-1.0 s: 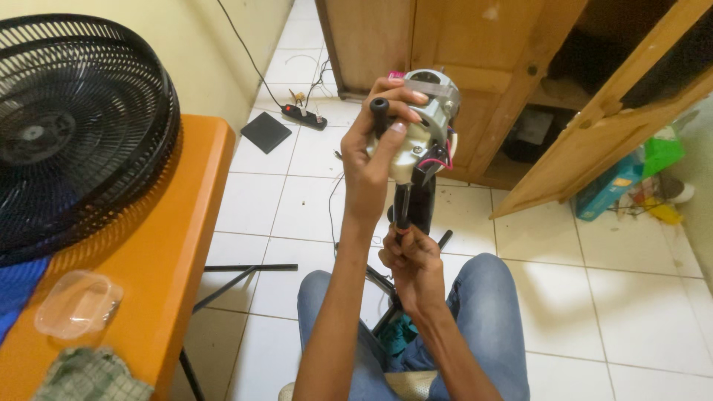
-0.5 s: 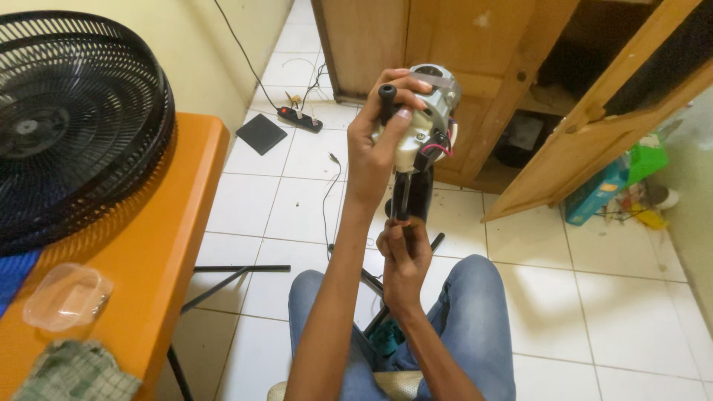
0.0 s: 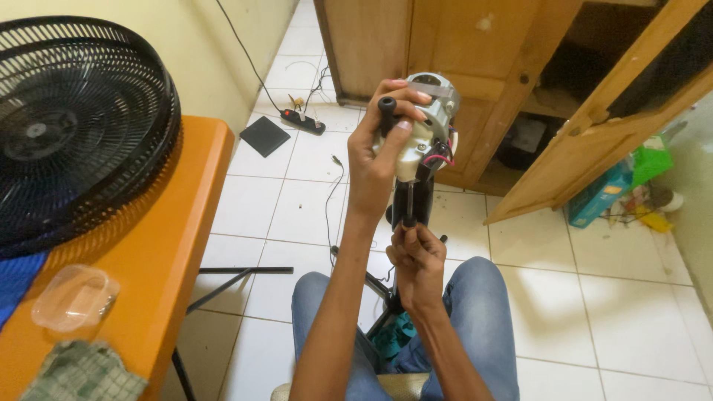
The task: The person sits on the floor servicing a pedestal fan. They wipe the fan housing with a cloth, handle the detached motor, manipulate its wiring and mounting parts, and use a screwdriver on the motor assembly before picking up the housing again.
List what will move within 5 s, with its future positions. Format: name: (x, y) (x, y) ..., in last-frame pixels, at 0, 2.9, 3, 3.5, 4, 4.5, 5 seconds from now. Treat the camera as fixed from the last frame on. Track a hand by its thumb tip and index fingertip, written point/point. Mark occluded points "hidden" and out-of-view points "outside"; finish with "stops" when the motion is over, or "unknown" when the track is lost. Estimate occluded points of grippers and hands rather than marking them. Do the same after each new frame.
pedestal fan with exposed silver motor: (430, 109) (399, 112) (404, 109) (407, 107) (409, 109) (397, 110) (386, 112)
black-handled screwdriver: (409, 219) hidden hidden (418, 347) (483, 272) (501, 253) (499, 224)
left hand: (407, 125)/(420, 122) (363, 158)/(362, 124) (370, 158)/(361, 123) (434, 183)/(398, 157) (431, 182)/(405, 171) (419, 188)/(401, 173) (408, 191)/(391, 183)
right hand: (415, 229)/(401, 232) outside outside (434, 358)/(407, 323) (489, 288)/(475, 259) (507, 271)/(493, 244) (502, 238)/(488, 219)

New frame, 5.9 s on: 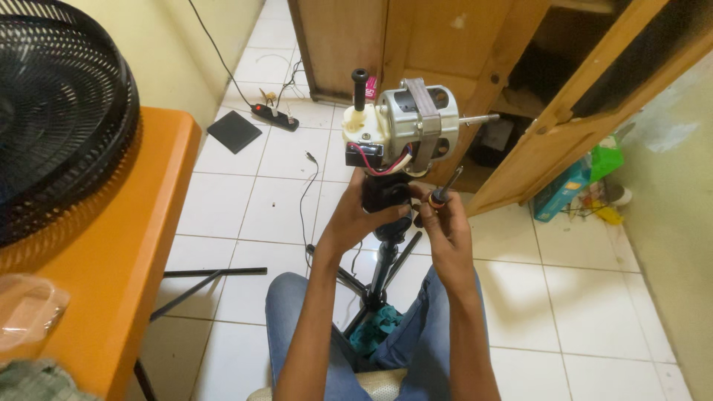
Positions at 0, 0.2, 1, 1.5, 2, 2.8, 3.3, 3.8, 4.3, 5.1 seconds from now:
pedestal fan with exposed silver motor: (414, 124) (408, 121) (394, 119) (387, 117) (395, 126) (393, 125) (393, 127) (394, 128) (396, 138) (402, 139)
black-handled screwdriver: (438, 198) (429, 199) (424, 200) (425, 199) (424, 199) (425, 197) (431, 201) (461, 234) (405, 217) (404, 220)
left hand: (405, 210)/(390, 168) (404, 204)/(377, 170) (401, 185)/(376, 161) (390, 187)/(375, 166) (393, 195)/(382, 170) (392, 196)/(369, 174) (387, 201)/(369, 172) (386, 204)/(376, 172) (385, 213)/(379, 177) (386, 214)/(381, 180)
right hand: (426, 204)/(425, 200) (420, 207)/(412, 196) (416, 210)/(410, 200) (413, 205)/(411, 202) (411, 205)/(405, 197) (413, 205)/(411, 199) (416, 205)/(417, 199) (415, 209)/(434, 189) (358, 186)/(426, 128) (374, 179)/(437, 132)

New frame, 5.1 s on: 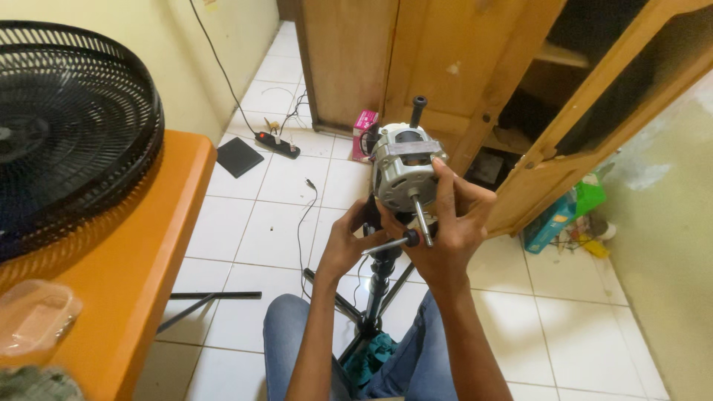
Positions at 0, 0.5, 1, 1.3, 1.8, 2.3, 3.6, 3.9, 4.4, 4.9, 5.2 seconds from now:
pedestal fan with exposed silver motor: (405, 167) (412, 169) (417, 173) (417, 175) (416, 176) (415, 175) (413, 175) (413, 163) (418, 145) (416, 141) (413, 134)
black-handled screwdriver: (409, 238) (414, 242) (430, 256) (430, 282) (450, 278) (437, 276) (470, 281) (469, 281) (466, 253) (462, 240) (457, 228)
left hand: (388, 237)/(384, 205) (355, 182)/(359, 143) (401, 142)/(424, 141) (394, 144)/(419, 145) (390, 144)/(417, 145) (392, 152)/(405, 152) (375, 168)/(395, 148) (390, 177)/(382, 136) (399, 187)/(380, 143) (393, 190)/(367, 165) (409, 203)/(374, 163)
right hand: (382, 202)/(439, 161) (384, 206)/(447, 165) (396, 219)/(442, 177) (393, 243)/(420, 208) (408, 237)/(422, 208) (405, 230)/(414, 215) (422, 248)/(425, 222) (418, 245)/(428, 216) (427, 215)/(432, 188) (429, 200)/(429, 183) (424, 188)/(425, 172)

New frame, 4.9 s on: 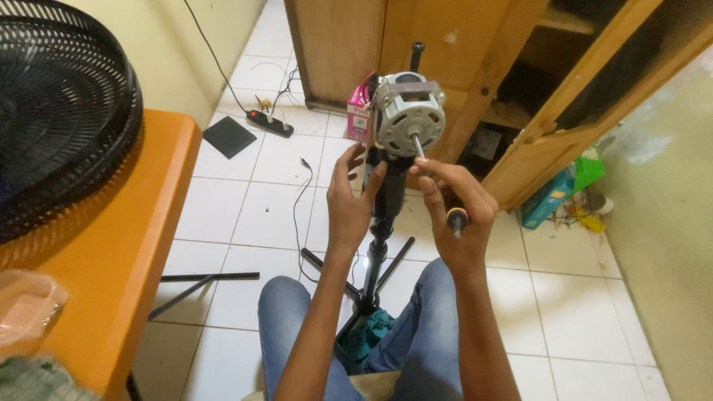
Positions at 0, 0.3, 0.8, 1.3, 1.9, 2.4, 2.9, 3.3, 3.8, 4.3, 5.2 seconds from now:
pedestal fan with exposed silver motor: (409, 116) (405, 109) (411, 131) (410, 131) (401, 124) (402, 132) (402, 135) (401, 143) (388, 169) (398, 169) (404, 171)
black-handled screwdriver: (457, 219) (451, 207) (457, 246) (452, 239) (438, 218) (438, 227) (437, 232) (443, 257) (445, 227) (439, 203) (444, 205)
left hand: (386, 168)/(359, 143) (404, 182)/(366, 140) (402, 203)/(368, 161) (402, 202)/(370, 158) (396, 197)/(366, 157) (395, 201)/(367, 161) (393, 204)/(366, 161) (393, 213)/(369, 169) (379, 240)/(369, 190) (405, 232)/(372, 190) (413, 219)/(381, 181)
right hand: (423, 178)/(423, 161) (418, 165)/(418, 149) (426, 205)/(429, 190) (422, 199)/(424, 183) (409, 186)/(410, 171) (409, 195)/(412, 179) (406, 199)/(411, 183) (414, 225)/(416, 198) (405, 211)/(429, 173) (398, 213)/(434, 130) (392, 208)/(434, 135)

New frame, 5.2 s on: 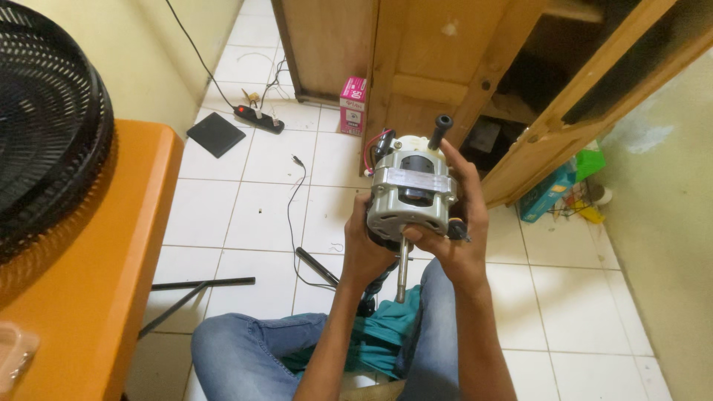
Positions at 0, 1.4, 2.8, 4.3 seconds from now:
pedestal fan with exposed silver motor: (411, 190) (395, 214) (434, 195) (434, 195)
black-handled screwdriver: (457, 229) (449, 269) (413, 306) outside
left hand: (418, 235)/(383, 195) (405, 253)/(372, 219) (401, 309)/(395, 296) outside
right hand: (400, 236)/(442, 149) (387, 275)/(440, 176) (391, 307)/(393, 291) outside/(101, 386)

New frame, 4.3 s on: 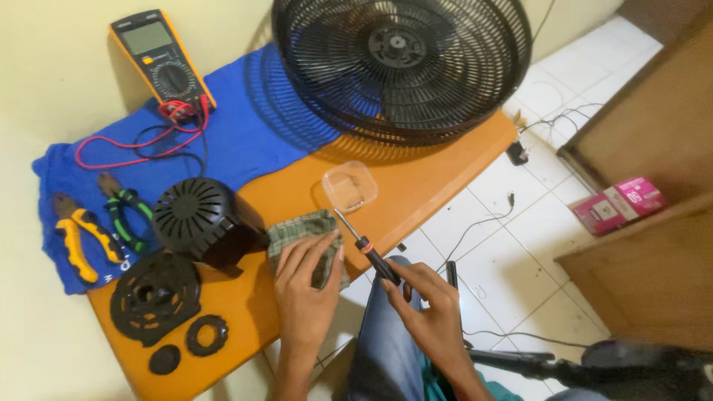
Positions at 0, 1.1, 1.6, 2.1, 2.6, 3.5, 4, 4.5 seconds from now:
black-handled screwdriver: (365, 247) (337, 193) stops
green checkered cloth: (303, 245) (303, 245) (303, 245) (303, 245) (303, 245) (303, 245) (310, 236) (340, 250)
left hand: (340, 255)/(335, 234) (334, 238)/(319, 210) (327, 235)/(318, 214) (332, 248)/(325, 231) (333, 264)/(329, 245) (324, 263)/(321, 247) (316, 265)/(309, 251) (349, 284)/(350, 269)
right hand: (386, 285)/(389, 260) (350, 226)/(356, 207) (352, 233)/(359, 208) (366, 247)/(365, 223) (378, 258)/(375, 237) (379, 269)/(372, 253) (348, 282)/(342, 251) (367, 290)/(355, 254)

